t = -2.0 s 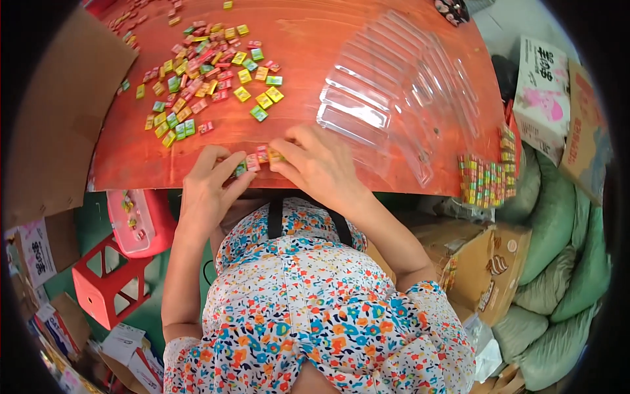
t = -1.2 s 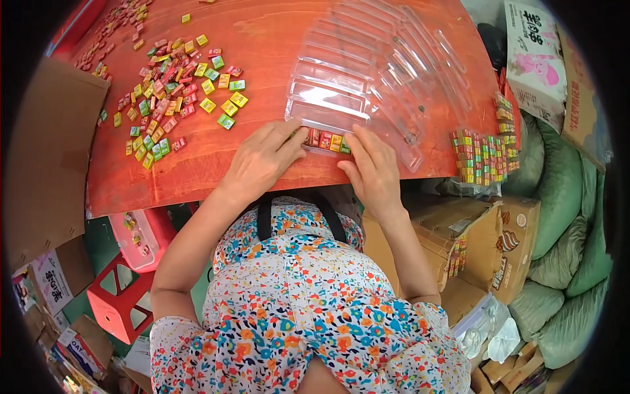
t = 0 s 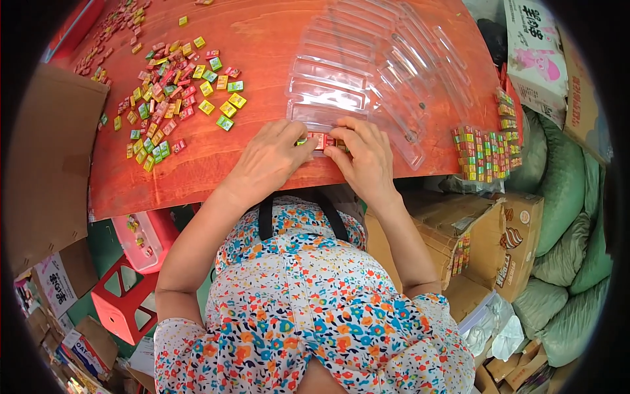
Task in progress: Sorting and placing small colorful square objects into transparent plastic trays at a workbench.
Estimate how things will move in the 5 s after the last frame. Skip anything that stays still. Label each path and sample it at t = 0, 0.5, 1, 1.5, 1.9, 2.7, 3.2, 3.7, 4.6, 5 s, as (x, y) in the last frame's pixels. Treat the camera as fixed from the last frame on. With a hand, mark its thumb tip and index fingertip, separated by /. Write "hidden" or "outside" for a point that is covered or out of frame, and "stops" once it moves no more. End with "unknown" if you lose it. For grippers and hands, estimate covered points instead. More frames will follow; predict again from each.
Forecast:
row of colorful wrapped candies: (321, 142) (327, 144) (335, 144) (326, 144) (301, 148) (328, 143) (343, 143) (334, 144) (333, 145) (322, 146)
clear plastic tray: (321, 148) (324, 151) (332, 150) (323, 150) (305, 153) (326, 150) (342, 148) (335, 149) (334, 148) (323, 149)
left hand: (304, 159)/(316, 140) (309, 164)/(320, 132) (327, 162)/(327, 135) (297, 157)/(293, 128) (294, 161)/(294, 137) (309, 163)/(319, 144) (340, 179)/(349, 141) (334, 185)/(333, 143) (335, 188)/(330, 144) (249, 145)/(234, 125)
right hand: (330, 149)/(334, 132) (332, 153)/(332, 137) (375, 136)/(378, 126) (345, 129)/(343, 120) (308, 136)/(307, 128) (334, 148)/(337, 134) (389, 130)/(389, 125) (357, 139)/(357, 133) (359, 147)/(358, 141) (263, 109)/(254, 99)

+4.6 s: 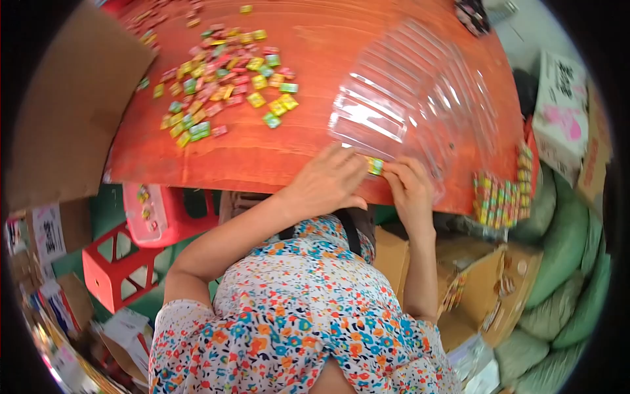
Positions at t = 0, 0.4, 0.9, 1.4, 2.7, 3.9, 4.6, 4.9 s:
left hand: (360, 205)/(364, 163) (290, 146)/(282, 124) (275, 145)/(266, 135) (268, 161)/(262, 144) (285, 156)/(272, 144) (283, 150)/(266, 121) (247, 168)/(240, 145) (244, 104)/(235, 96)
right hand: (389, 172)/(390, 166) (312, 116)/(306, 104) (299, 111)/(286, 95) (291, 138)/(276, 122) (249, 102)/(242, 91) (304, 126)/(288, 107) (284, 144)/(275, 123) (267, 103)/(262, 90)

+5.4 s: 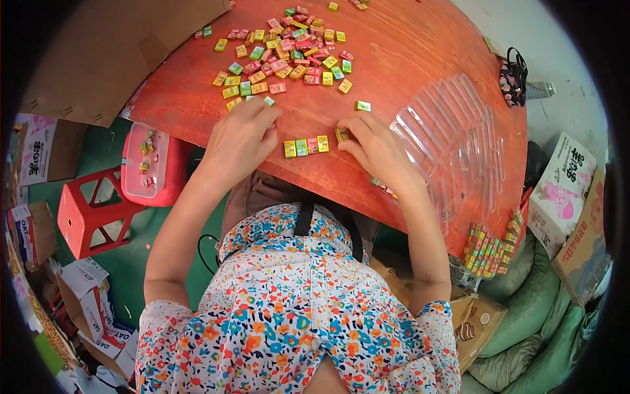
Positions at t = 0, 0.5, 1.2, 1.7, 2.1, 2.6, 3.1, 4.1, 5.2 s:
row of colorful wrapped candies: (306, 146) (307, 147) (311, 146) (313, 146) (406, 156) (406, 168) (400, 164) hidden (418, 176)
left hand: (271, 129)/(272, 117) (278, 162)/(280, 142) (283, 164)/(283, 137) (298, 160)/(296, 139) (388, 155)/(392, 140) (377, 166)/(387, 144) (357, 196)/(381, 147) (276, 141)/(282, 114) (304, 167)/(303, 156)
right hand: (340, 141)/(343, 125) (361, 121)/(362, 101) (346, 150)/(347, 126) (332, 152)/(327, 131) (412, 172)/(418, 153) (407, 184)/(417, 172) (383, 195)/(407, 165) (355, 135)/(350, 116) (328, 159)/(327, 148)

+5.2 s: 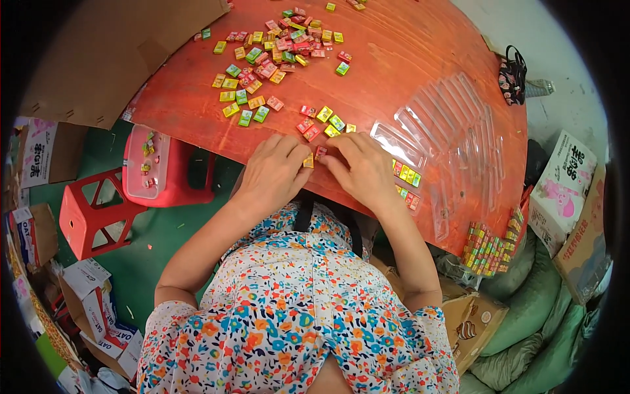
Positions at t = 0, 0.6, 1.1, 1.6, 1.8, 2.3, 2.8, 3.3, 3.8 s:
left hand: (304, 167)/(303, 156) (308, 141)/(312, 126) (311, 150)/(317, 125) (299, 148)/(303, 131) (298, 174)/(299, 152) (305, 119)/(311, 99) (286, 167)/(279, 151) (301, 178)/(293, 144) (301, 169)/(293, 142)
right hand: (328, 159)/(327, 148) (341, 142)/(330, 128) (345, 155)/(346, 132) (349, 144)/(348, 124) (345, 163)/(346, 142) (353, 136)/(355, 120) (358, 142)/(352, 127) (350, 161)/(345, 139) (354, 139)/(350, 119)

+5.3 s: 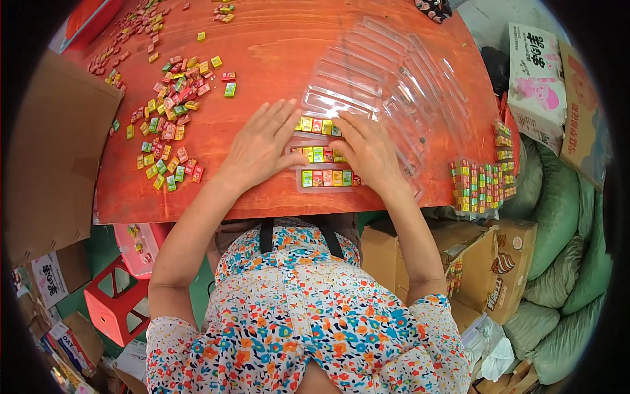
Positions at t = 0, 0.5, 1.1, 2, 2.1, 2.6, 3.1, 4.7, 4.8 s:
row of colorful wrapped candies: (335, 178) (319, 190) (339, 196) (304, 213) stops
row of colorful wrapped candies: (326, 155) (298, 173) (321, 182) (273, 201) (266, 204) stops
row of colorful wrapped candies: (319, 126) (297, 147) (279, 152) (236, 187) (229, 193) stops
clear plastic tray: (335, 180) (319, 192) (340, 199) (306, 214) stops
clear plastic tray: (326, 157) (299, 174) (323, 184) (273, 203) (266, 206) stops
clear plastic tray: (325, 126) (308, 144) (291, 148) (239, 185) (229, 193) stops
clear plastic tray: (340, 105) (340, 105) (314, 103) (291, 105) stops
left hand: (301, 156)/(296, 110) (309, 188)/(298, 133) (344, 204)/(331, 150) (199, 198)/(182, 184) (199, 196)/(183, 183) (199, 176)/(197, 157) (205, 193)/(194, 176) (212, 194)/(204, 177) (213, 194)/(204, 176)
right hand: (331, 146)/(334, 117) (323, 184)/(321, 138) (305, 135)/(300, 111) (231, 159)/(222, 140) (232, 176)/(232, 154) (237, 175)/(237, 160) (231, 178)/(229, 158) (231, 183)/(220, 166) (231, 181)/(219, 165)

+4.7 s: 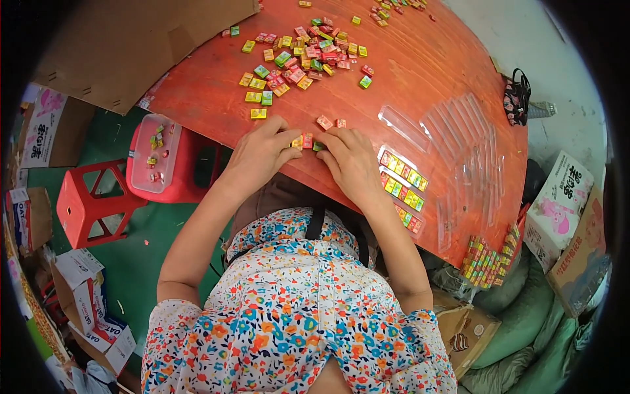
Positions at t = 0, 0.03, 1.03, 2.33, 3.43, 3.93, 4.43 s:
row of colorful wrapped candies: (308, 142) (309, 142) (322, 144) (311, 146) (314, 144) stops
left hand: (296, 154)/(298, 134) (297, 154)/(299, 134) (315, 155)/(314, 134) (283, 160)/(286, 133) (292, 159)/(288, 132) (289, 162)/(284, 133) (292, 165)/(290, 135)
right hand: (318, 155)/(319, 135) (320, 154)/(320, 134) (337, 153)/(335, 136) (339, 138)/(318, 122) (358, 91)/(369, 78) (357, 90)/(362, 82) (346, 149)/(352, 132)

